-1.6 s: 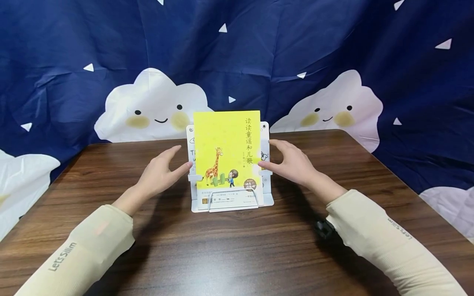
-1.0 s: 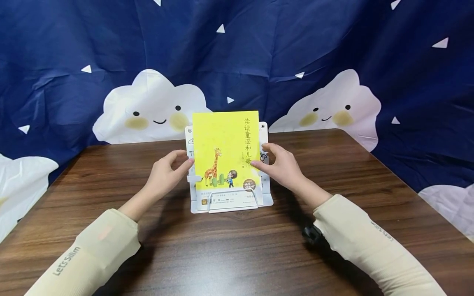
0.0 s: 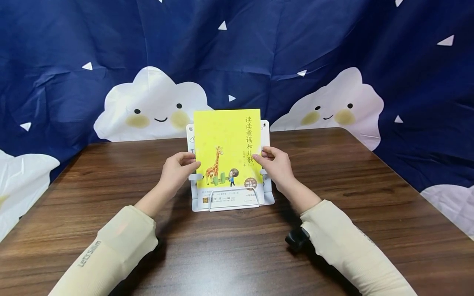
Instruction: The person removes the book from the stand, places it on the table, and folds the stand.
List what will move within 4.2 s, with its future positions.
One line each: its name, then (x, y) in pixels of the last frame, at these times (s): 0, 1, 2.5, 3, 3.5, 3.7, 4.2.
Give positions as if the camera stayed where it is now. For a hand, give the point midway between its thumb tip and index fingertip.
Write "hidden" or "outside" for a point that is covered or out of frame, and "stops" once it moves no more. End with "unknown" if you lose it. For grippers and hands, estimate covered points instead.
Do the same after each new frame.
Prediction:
yellow book: (228, 156) (228, 156) (227, 133) (230, 123) (237, 110) (239, 108) (259, 106)
left hand: (203, 159) (203, 159) (199, 137) (200, 127) (205, 118) (208, 116) (226, 114)
right hand: (263, 152) (265, 152) (267, 132) (271, 121) (280, 110) (284, 107) (302, 105)

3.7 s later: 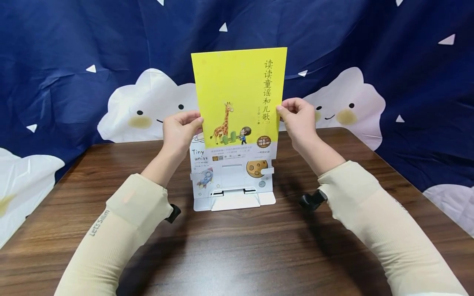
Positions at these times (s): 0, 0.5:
yellow book: (240, 109) (260, 107)
left hand: (209, 117) (227, 115)
right hand: (284, 108) (302, 106)

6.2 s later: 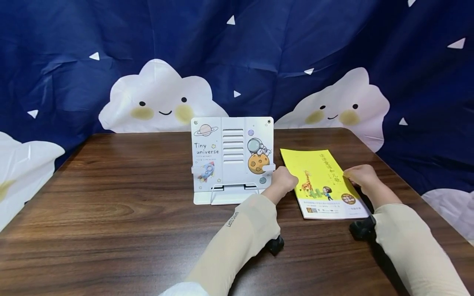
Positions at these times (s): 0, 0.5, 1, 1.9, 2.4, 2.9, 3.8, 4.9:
left hand: (296, 181) (298, 180) (299, 180) (304, 181) (293, 162) (275, 154) (235, 148) (200, 153)
right hand: (350, 174) (349, 173) (349, 172) (345, 162) (332, 150) (313, 146) (285, 146) (277, 155)

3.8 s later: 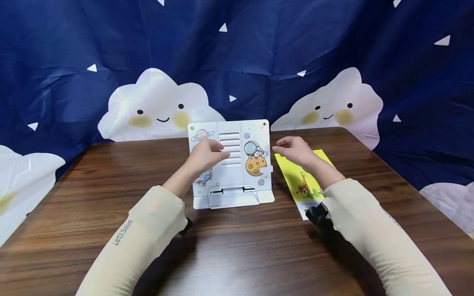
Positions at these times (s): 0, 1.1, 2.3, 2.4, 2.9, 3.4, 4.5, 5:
left hand: (231, 151) (197, 158) (200, 166) (201, 166) (200, 166) (199, 169) (198, 180) (200, 184)
right hand: (281, 147) (274, 156) (270, 163) (270, 163) (270, 163) (268, 159) (263, 155) (261, 153)

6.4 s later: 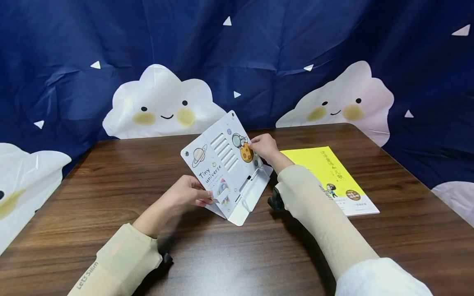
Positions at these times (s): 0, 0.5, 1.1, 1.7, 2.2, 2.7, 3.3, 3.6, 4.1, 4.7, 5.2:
left hand: (219, 194) (225, 198) (233, 198) (241, 198) (247, 197) (248, 198) (235, 196) (229, 185) (225, 174) (229, 177) (231, 178)
right hand: (255, 144) (250, 143) (246, 143) (242, 143) (240, 143) (240, 143) (241, 141) (242, 142) (242, 153) (239, 169) (236, 185)

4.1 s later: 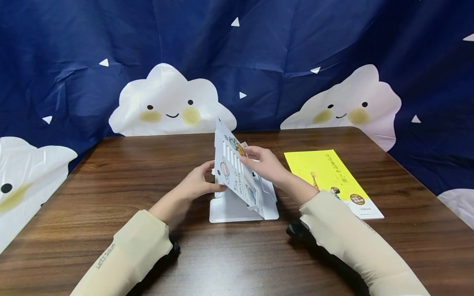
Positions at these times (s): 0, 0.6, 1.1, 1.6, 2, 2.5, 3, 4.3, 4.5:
right hand: (247, 154) (244, 170) (241, 186) (243, 190) (247, 192) (249, 192) (249, 192) (262, 190) (263, 190)

